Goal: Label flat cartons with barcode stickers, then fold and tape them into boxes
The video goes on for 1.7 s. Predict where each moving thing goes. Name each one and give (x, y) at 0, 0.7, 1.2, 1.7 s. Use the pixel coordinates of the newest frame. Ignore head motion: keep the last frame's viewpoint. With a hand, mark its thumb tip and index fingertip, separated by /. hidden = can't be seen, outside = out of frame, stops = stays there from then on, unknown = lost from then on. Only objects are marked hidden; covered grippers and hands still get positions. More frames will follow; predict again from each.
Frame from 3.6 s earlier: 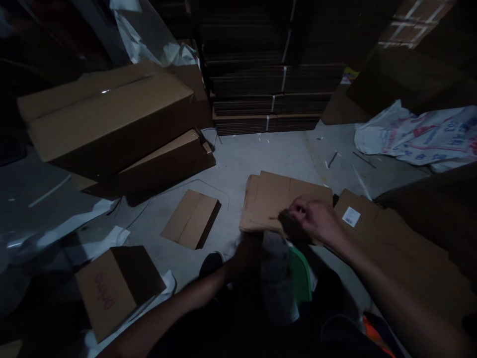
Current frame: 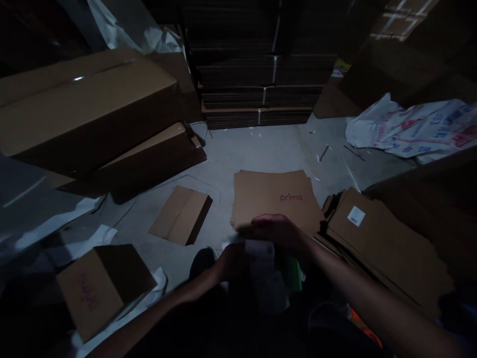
right hand: (253, 237)/(249, 225) (260, 232)/(257, 233) (262, 220)/(264, 224) (251, 193)/(254, 199)

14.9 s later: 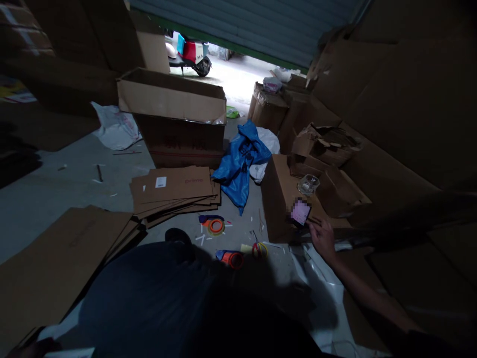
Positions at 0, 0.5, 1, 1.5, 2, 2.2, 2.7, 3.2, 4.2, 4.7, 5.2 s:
strip of barcode stickers: hidden hidden hidden (64, 339) (65, 339) (68, 338) (76, 332) (88, 330) (92, 326) (80, 328) (67, 330)
flat brown carton: (56, 264) (56, 264) (56, 264) (56, 264) (56, 264) (56, 264) (56, 264) (56, 264) (79, 256) outside (112, 217)
white barcode sticker: hidden hidden hidden hidden hidden hidden hidden (15, 312) (38, 302) (63, 260) (90, 215)
right hand: (311, 225)/(305, 222) (312, 225)/(306, 220) (248, 206)/(246, 200) (35, 337)/(13, 345) (22, 335)/(29, 334) (30, 331)/(38, 328) (31, 315)/(35, 320) outside/(31, 302) (96, 221)/(107, 217) outside (2, 315)/outside

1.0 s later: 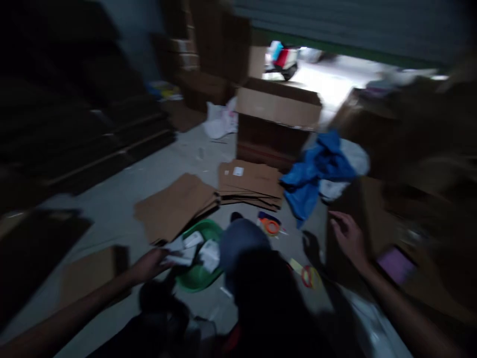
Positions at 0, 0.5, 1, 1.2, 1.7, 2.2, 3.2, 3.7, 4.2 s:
flat brown carton: (174, 206) (174, 206) (174, 206) (174, 206) (174, 206) (174, 206) (182, 202) (160, 188) (215, 185)
white barcode sticker: hidden hidden hidden hidden hidden (156, 221) (162, 221) (180, 202) (203, 179)
right hand: (330, 221)/(326, 214) (168, 242)/(159, 241) (160, 237)/(162, 238) (163, 237)/(165, 237) (165, 228)/(165, 232) (150, 217)/(162, 219) (199, 184)/(203, 183) (156, 199)/(151, 195) (159, 221)/(154, 224)

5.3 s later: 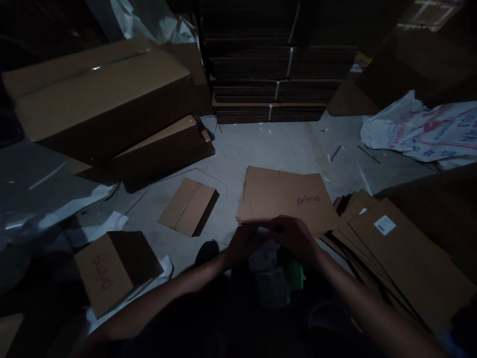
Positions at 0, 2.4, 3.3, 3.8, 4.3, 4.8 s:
strip of barcode stickers: (268, 267) (278, 268) (269, 268) (265, 265) (266, 269) (266, 272)
flat brown carton: (288, 200) (398, 256) stops
white barcode sticker: hidden hidden hidden (287, 200) (263, 197) (260, 198)
left hand: (269, 236)/(265, 237) (267, 248)/(272, 245) (266, 239)/(258, 245) (252, 237)/(249, 234) unknown
right hand: (270, 231)/(270, 232) (389, 227)/(386, 224) (271, 236)/(270, 238) (291, 201)/(293, 203) (266, 194)/(268, 198) (264, 197)/(265, 198)

